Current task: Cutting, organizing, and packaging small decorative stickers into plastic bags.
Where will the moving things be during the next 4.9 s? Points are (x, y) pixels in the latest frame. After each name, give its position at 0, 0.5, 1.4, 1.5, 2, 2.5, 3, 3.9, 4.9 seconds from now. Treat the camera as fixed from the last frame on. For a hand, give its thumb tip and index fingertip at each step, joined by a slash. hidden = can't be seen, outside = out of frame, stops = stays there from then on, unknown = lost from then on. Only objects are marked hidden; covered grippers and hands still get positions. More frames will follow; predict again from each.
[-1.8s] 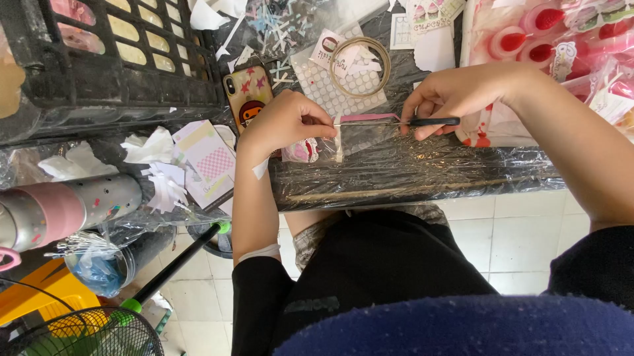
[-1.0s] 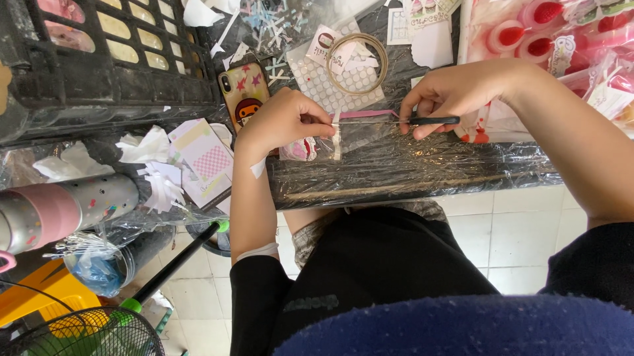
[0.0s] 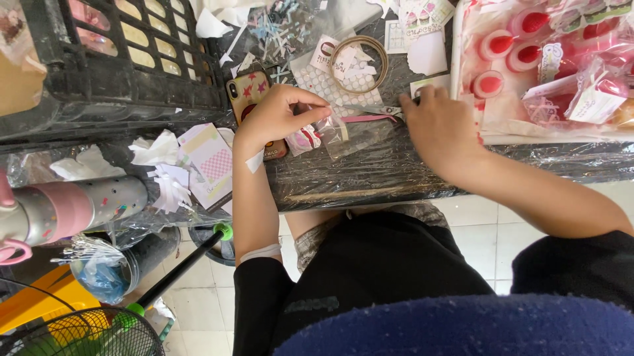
black-handled scissors: (394, 112) (440, 138) stops
clear plastic bag with red item and sticker: (311, 133) (309, 115) (315, 104) (316, 104) (325, 79) (322, 78) (320, 78) (322, 80) (323, 90)
left hand: (328, 114)/(330, 109) (311, 84)/(310, 83) (308, 83)/(310, 83) (307, 83)/(310, 83) (307, 87)/(310, 81) (311, 114)/(315, 109) (287, 118)/(281, 106) (318, 119)/(297, 102) (320, 125)/(304, 110)
right hand: (425, 116)/(405, 94) (342, 112)/(339, 100) (338, 96)/(336, 90) (338, 93)/(341, 92) (348, 87)/(343, 78) (360, 99)/(356, 91) (346, 114)/(350, 96) (329, 122)/(326, 110) (330, 124)/(328, 118)

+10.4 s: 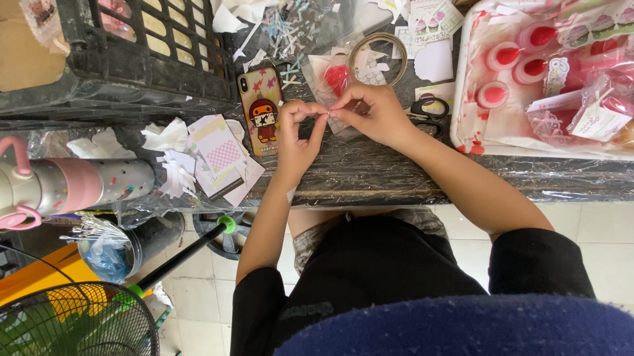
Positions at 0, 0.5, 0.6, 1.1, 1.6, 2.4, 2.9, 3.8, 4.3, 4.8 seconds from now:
clear plastic bag with red item and sticker: (334, 79) (334, 79) (334, 79) (335, 79) (337, 79) (338, 76) (337, 78) (322, 91) (322, 96) (318, 111)
left hand: (326, 116)/(307, 109) (325, 116)/(306, 109) (326, 116)/(309, 110) (326, 117)/(309, 112) (327, 118)/(311, 113) (325, 116)/(306, 114) (324, 116)/(303, 115) (301, 106)/(298, 101) (304, 111)/(301, 110) (301, 139)/(296, 136)
right hand: (335, 114)/(337, 110) (334, 115)/(335, 108) (335, 116)/(334, 109) (334, 117)/(336, 111) (335, 119)/(341, 113) (334, 117)/(340, 105) (334, 116)/(339, 107) (409, 36)/(418, 37) (345, 99)/(342, 91) (342, 127)/(347, 120)

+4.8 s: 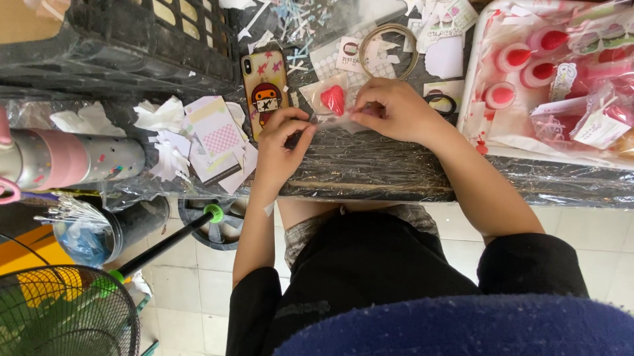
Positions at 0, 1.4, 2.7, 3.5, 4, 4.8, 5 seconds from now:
clear plastic bag with red item and sticker: (331, 101) (331, 103) (329, 104) (325, 90) (358, 58) (366, 58) (365, 71)
left hand: (312, 129)/(308, 125) (309, 124)/(305, 127) (304, 124)/(285, 124) (308, 82)/(308, 78) (333, 29)/(345, 25) (354, 59)/(360, 43) (361, 74)/(367, 56)
right hand: (355, 119)/(359, 113) (353, 121)/(360, 117) (357, 113)/(363, 104) (349, 88)/(342, 55) (383, 40)/(376, 41) (391, 43)/(388, 33) (385, 47)/(385, 48)

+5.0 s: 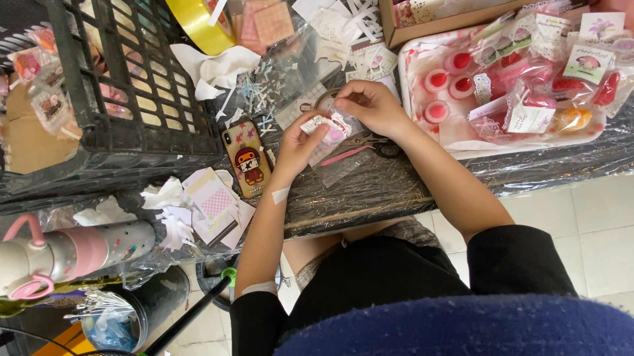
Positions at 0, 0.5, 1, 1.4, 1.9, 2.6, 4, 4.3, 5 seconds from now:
clear plastic bag with red item and sticker: (328, 126) (313, 109) (322, 129) (325, 136) (328, 117) (318, 111) (318, 116) (317, 112) (307, 113)
left hand: (326, 129)/(328, 113) (314, 125)/(315, 117) (306, 121)/(306, 108) (312, 122)/(313, 116) (315, 125)/(314, 105) (308, 117)/(306, 101) (295, 113)/(308, 109) (305, 118)/(309, 113) (314, 124)/(305, 105)
right hand: (338, 105)/(339, 105) (349, 88)/(333, 96) (338, 114)/(333, 110) (332, 127)/(325, 117) (341, 105)/(340, 90) (335, 116)/(335, 101) (328, 124)/(323, 103) (329, 120)/(326, 96) (324, 120)/(329, 96)

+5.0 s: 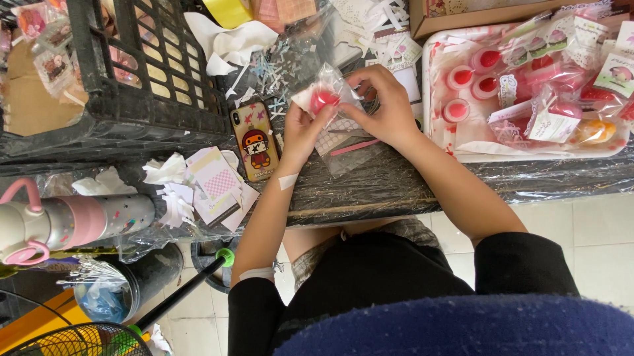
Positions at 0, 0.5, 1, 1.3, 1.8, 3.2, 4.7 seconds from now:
left hand: (329, 109)/(322, 89) (336, 112)/(324, 88) (338, 111)/(325, 91) (344, 113)/(325, 94) (343, 113)/(327, 89) (340, 119)/(330, 86) (328, 112)/(310, 95)
right hand: (342, 106)/(351, 81) (351, 93)/(353, 79) (357, 92)/(350, 81) (347, 100)/(345, 80) (347, 102)/(350, 83) (353, 108)/(344, 89) (349, 99)/(360, 80)

